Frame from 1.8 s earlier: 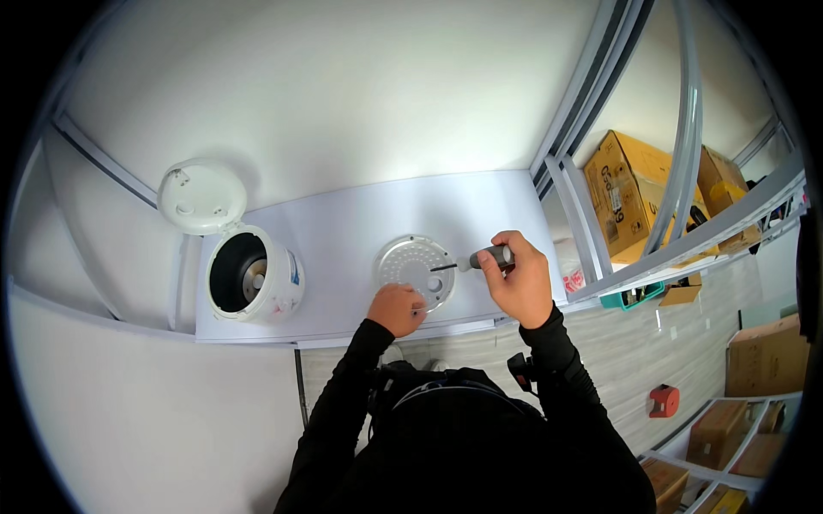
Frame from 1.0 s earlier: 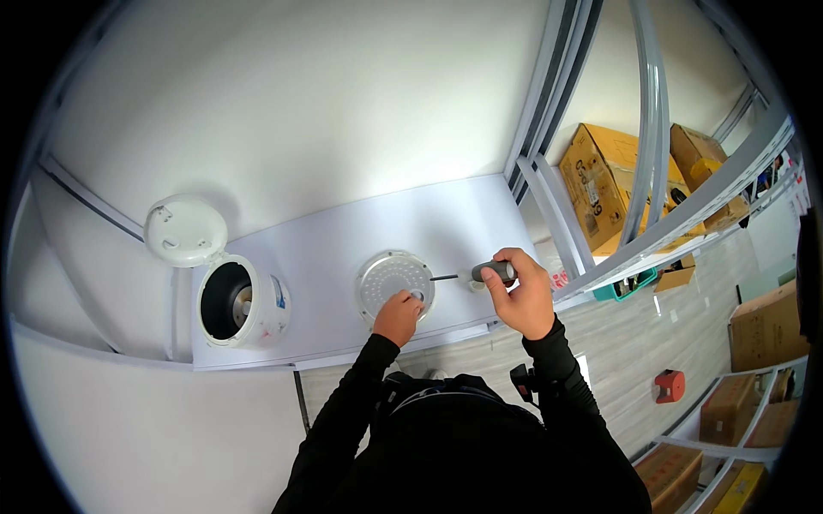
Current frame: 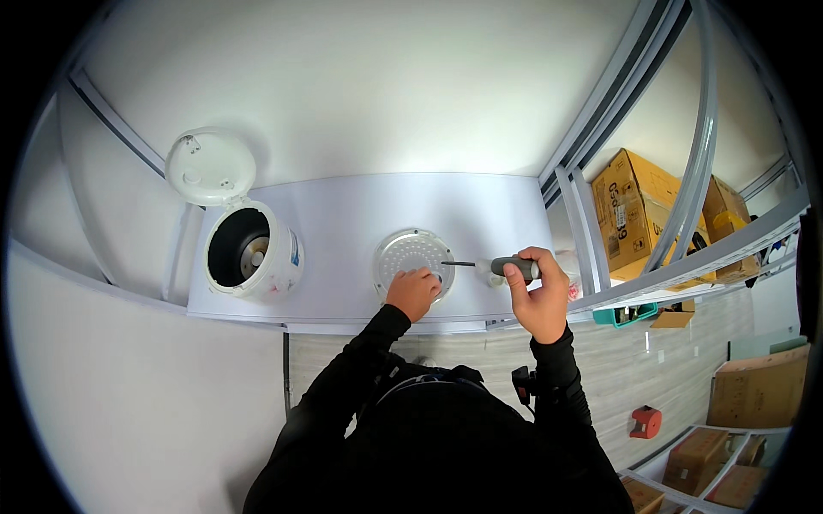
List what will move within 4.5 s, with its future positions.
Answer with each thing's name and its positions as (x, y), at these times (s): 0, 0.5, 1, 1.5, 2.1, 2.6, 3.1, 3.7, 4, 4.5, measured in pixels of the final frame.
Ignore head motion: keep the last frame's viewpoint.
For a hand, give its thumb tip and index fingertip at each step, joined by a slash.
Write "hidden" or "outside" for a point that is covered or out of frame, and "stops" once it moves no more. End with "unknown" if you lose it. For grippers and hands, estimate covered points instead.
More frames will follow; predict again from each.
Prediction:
gray-handled screwdriver: (494, 266) (496, 271) (493, 271) (491, 269) (472, 277) (464, 277) (466, 273) stops
left hand: (435, 289)/(435, 288) (433, 271)/(434, 268) (428, 274)/(436, 267) (429, 279)/(436, 274) (442, 302)/(444, 287) stops
right hand: (507, 266)/(522, 257) (513, 267)/(526, 259) (513, 268)/(525, 258) (510, 270)/(519, 252) (483, 277)/(488, 258) (474, 276)/(477, 257) (463, 270)/(477, 252) (457, 270)/(475, 252) (451, 269)/(466, 246) (457, 271)/(469, 247)

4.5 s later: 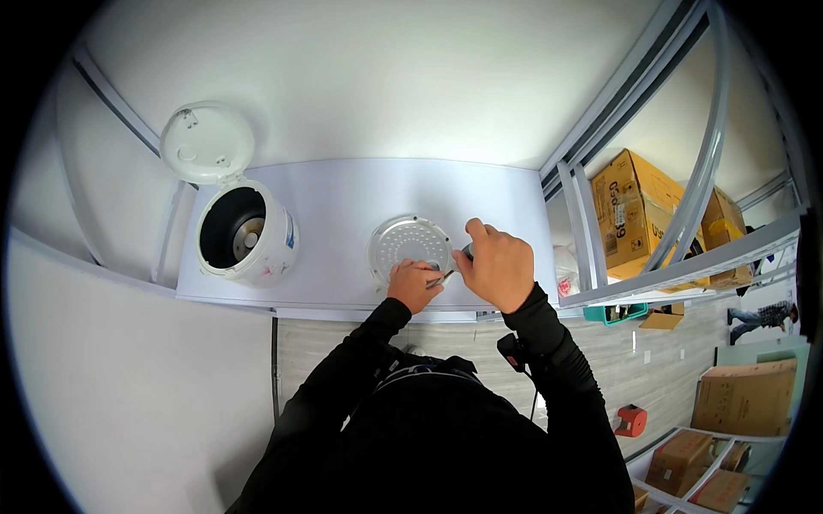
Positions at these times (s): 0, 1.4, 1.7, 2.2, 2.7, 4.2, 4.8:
left hand: (439, 290)/(440, 278) (440, 291)/(441, 278) (440, 291)/(441, 279) (439, 291)/(440, 280) (439, 290)/(439, 280) (383, 265)/(365, 246) (374, 266)/(358, 255)
right hand: (458, 260)/(472, 236) (459, 258)/(469, 238) (454, 261)/(463, 240) (454, 259)/(464, 239) (458, 258)/(464, 238) (458, 274)/(465, 257) (430, 311)/(421, 280)

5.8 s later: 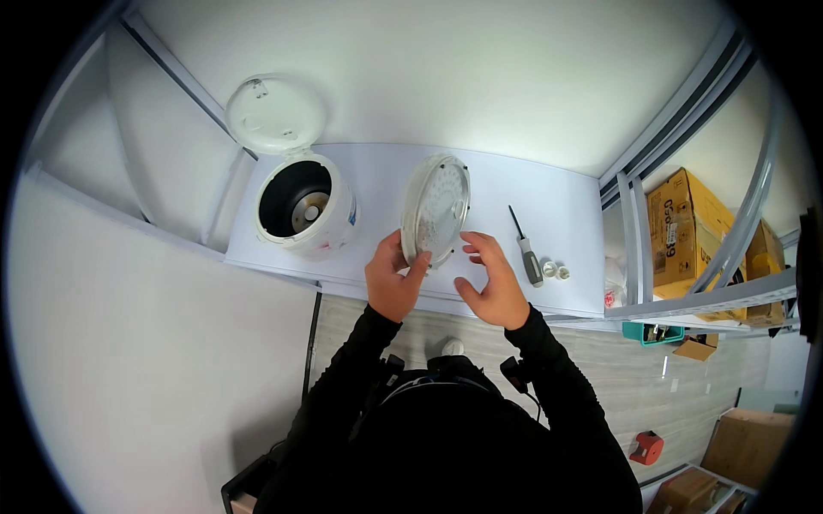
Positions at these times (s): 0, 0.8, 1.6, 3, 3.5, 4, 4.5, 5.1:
round dimpled inner lid plate: (436, 212) (200, 361) (175, 380) (186, 375) (169, 364) (198, 301) (212, 205) (242, 169)
left hand: (426, 256)/(411, 234) (307, 348)/(306, 346) (281, 378)/(274, 371) (280, 361)/(277, 358) (226, 334)/(216, 323) (265, 299)/(260, 282) (274, 242)/(268, 228) (285, 210)/(277, 192)
right hand: (456, 286)/(464, 238) (310, 346)/(314, 306) (300, 357)/(299, 320) (304, 352)/(305, 318) (303, 334)/(306, 297) (307, 286)/(326, 237) (324, 221)/(336, 185) (329, 204)/(343, 184)

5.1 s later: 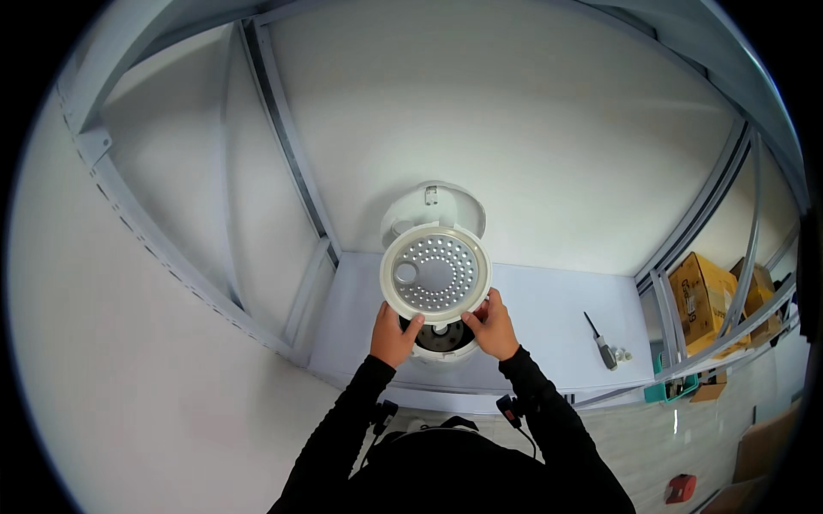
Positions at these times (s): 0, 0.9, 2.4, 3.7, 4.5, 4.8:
round dimpled inner lid plate: (435, 274) (443, 288) (434, 257) stops
left hand: (421, 316)/(408, 297) (423, 328)/(410, 315) (411, 287)/(399, 295) (427, 292)/(416, 271) (426, 293)/(421, 279) (425, 294)/(421, 280)
right hand: (464, 314)/(476, 295) (471, 328)/(484, 304) (478, 267)/(484, 266) (475, 271)/(486, 262) (471, 269)/(476, 254) (454, 288)/(459, 260)

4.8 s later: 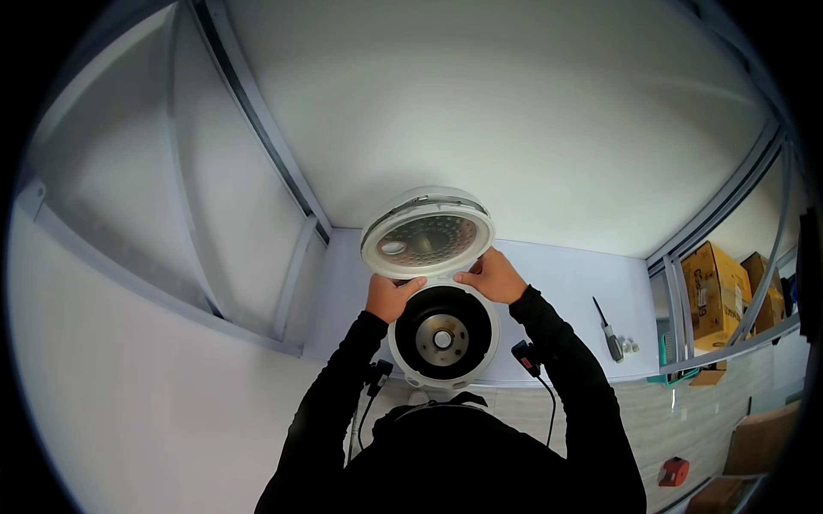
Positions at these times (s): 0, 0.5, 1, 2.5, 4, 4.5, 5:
left hand: (422, 279)/(418, 261) (422, 281)/(417, 259) (422, 279)/(417, 262) (419, 279)/(413, 263) (581, 356)/(572, 356) (611, 354)/(612, 343) (608, 350)/(611, 334)
right hand: (455, 272)/(460, 239) (446, 271)/(450, 246) (446, 273)/(452, 250) (464, 273)/(469, 255) (613, 360)/(615, 355) (635, 377)/(636, 374) (629, 384)/(630, 381)

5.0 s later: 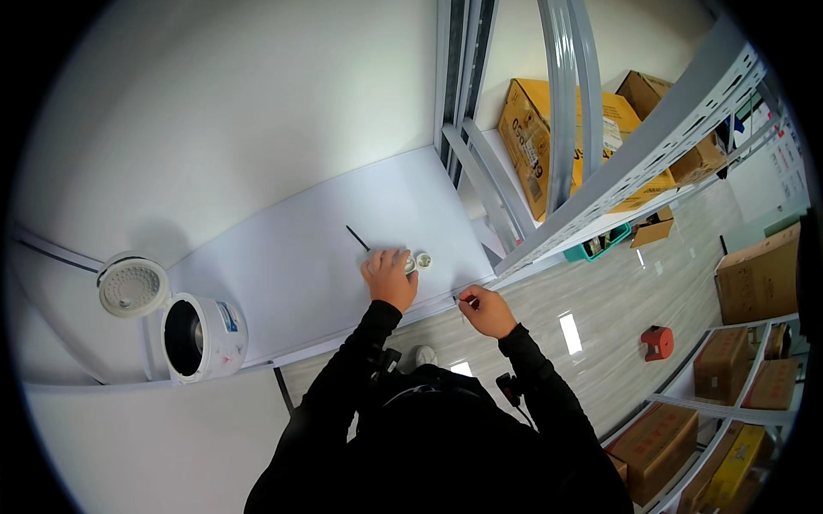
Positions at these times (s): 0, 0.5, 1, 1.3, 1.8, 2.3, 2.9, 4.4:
white plastic valve cup: (409, 263) (391, 269) (361, 280) (377, 272) (386, 269) (374, 271) (368, 281) (369, 290)
small white plastic valve cap: (423, 260) (423, 260) (418, 249) (403, 261) (413, 270) (404, 274) (381, 280) (378, 292)
left hand: (413, 273)/(407, 255) (404, 276)/(393, 256) (378, 287)/(364, 266) (386, 279)/(382, 251) (395, 284)/(388, 245) (376, 282)/(379, 254) (373, 288)/(376, 256) (384, 305)/(376, 263)
right hand: (461, 303)/(463, 299) (435, 276)/(436, 253) (417, 261)/(421, 244) (403, 272)/(403, 250) (406, 285)/(409, 258) (398, 292)/(407, 262) (388, 298)/(387, 268) (393, 303)/(384, 281)

